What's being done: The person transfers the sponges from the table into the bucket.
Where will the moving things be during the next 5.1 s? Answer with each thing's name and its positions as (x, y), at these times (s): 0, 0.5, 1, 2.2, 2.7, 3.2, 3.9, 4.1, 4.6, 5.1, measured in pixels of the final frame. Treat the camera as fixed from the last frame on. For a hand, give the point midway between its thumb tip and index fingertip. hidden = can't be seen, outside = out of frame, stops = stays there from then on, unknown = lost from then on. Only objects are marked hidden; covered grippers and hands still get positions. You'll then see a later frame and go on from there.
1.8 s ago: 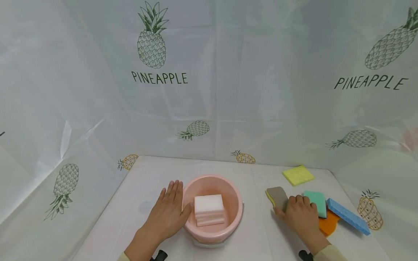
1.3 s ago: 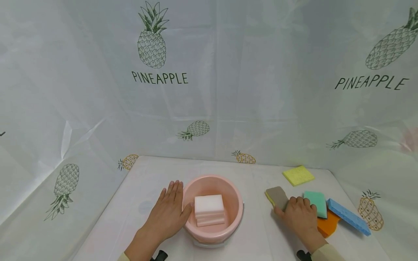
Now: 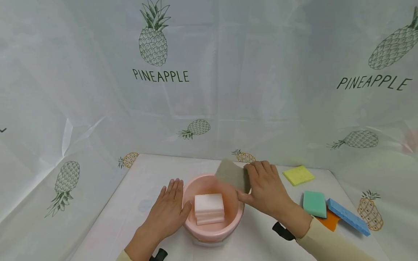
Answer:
yellow and gray scrub sponge: (233, 176) (211, 200) (209, 198) (210, 222) stops
mint green sponge: (315, 204) (315, 204) (315, 204) (315, 204) (315, 204) (315, 204) (315, 203) (315, 203) (315, 203) (292, 199)
right hand: (245, 183) (220, 202) (217, 201) (218, 210) (231, 193) (262, 180) (297, 198) (304, 205) (317, 211) (300, 206)

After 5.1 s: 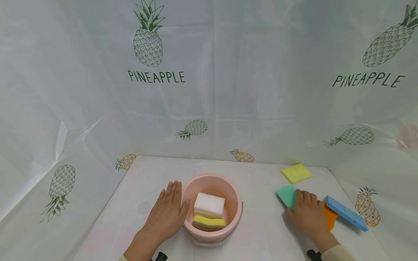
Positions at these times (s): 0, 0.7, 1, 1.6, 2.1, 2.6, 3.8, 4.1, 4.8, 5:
mint green sponge: (291, 198) (275, 200) (272, 197) (250, 173) (213, 184) (208, 193) (209, 198) stops
right hand: (298, 204) (284, 206) (281, 202) (260, 178) (221, 189) (214, 196) (223, 190) (236, 186) (263, 185) (273, 187)

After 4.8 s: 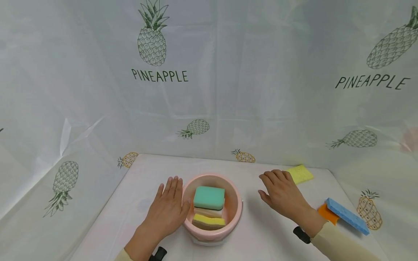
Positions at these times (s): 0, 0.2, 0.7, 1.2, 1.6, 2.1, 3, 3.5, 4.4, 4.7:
orange sponge: (327, 215) (327, 215) (327, 215) (327, 215) (327, 215) (325, 222) (296, 203) (280, 190) (262, 173) (256, 170)
right hand: (264, 186) (274, 187) (302, 191) (323, 199) (331, 209) (334, 216) (309, 205) (290, 193) (273, 178) (267, 174)

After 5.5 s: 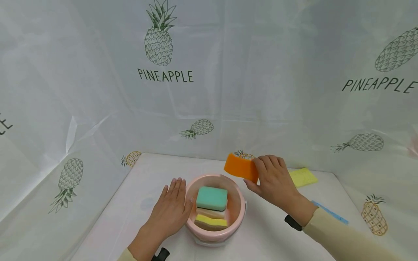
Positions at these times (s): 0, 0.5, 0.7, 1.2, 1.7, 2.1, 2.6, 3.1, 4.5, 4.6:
orange sponge: (242, 168) (221, 186) (215, 197) (211, 211) (208, 214) (207, 217) stops
right hand: (253, 172) (230, 192) (224, 201) (219, 214) (216, 218) (215, 218) (218, 218) (222, 210) (297, 196) (303, 200)

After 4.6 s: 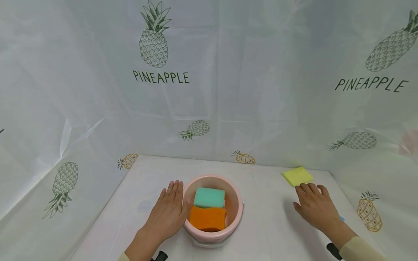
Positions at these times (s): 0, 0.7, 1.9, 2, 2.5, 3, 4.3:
blue cellulose sponge: (342, 219) (323, 216) (298, 195) (292, 191) (264, 171) (237, 169) (210, 203)
right hand: (300, 198) (332, 222) (309, 204) (303, 200) (274, 179) (247, 176) (217, 208)

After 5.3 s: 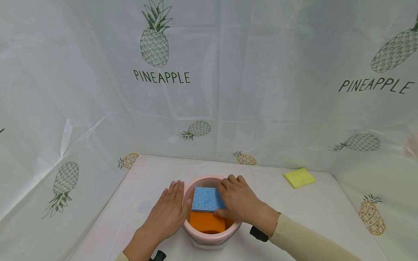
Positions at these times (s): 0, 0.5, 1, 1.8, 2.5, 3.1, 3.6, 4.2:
flat yellow sponge: (299, 178) (299, 178) (299, 178) (299, 178) (299, 178) (295, 175) (293, 174) (292, 171)
right hand: (217, 205) (230, 184) (263, 172) (311, 174) (307, 179) stops

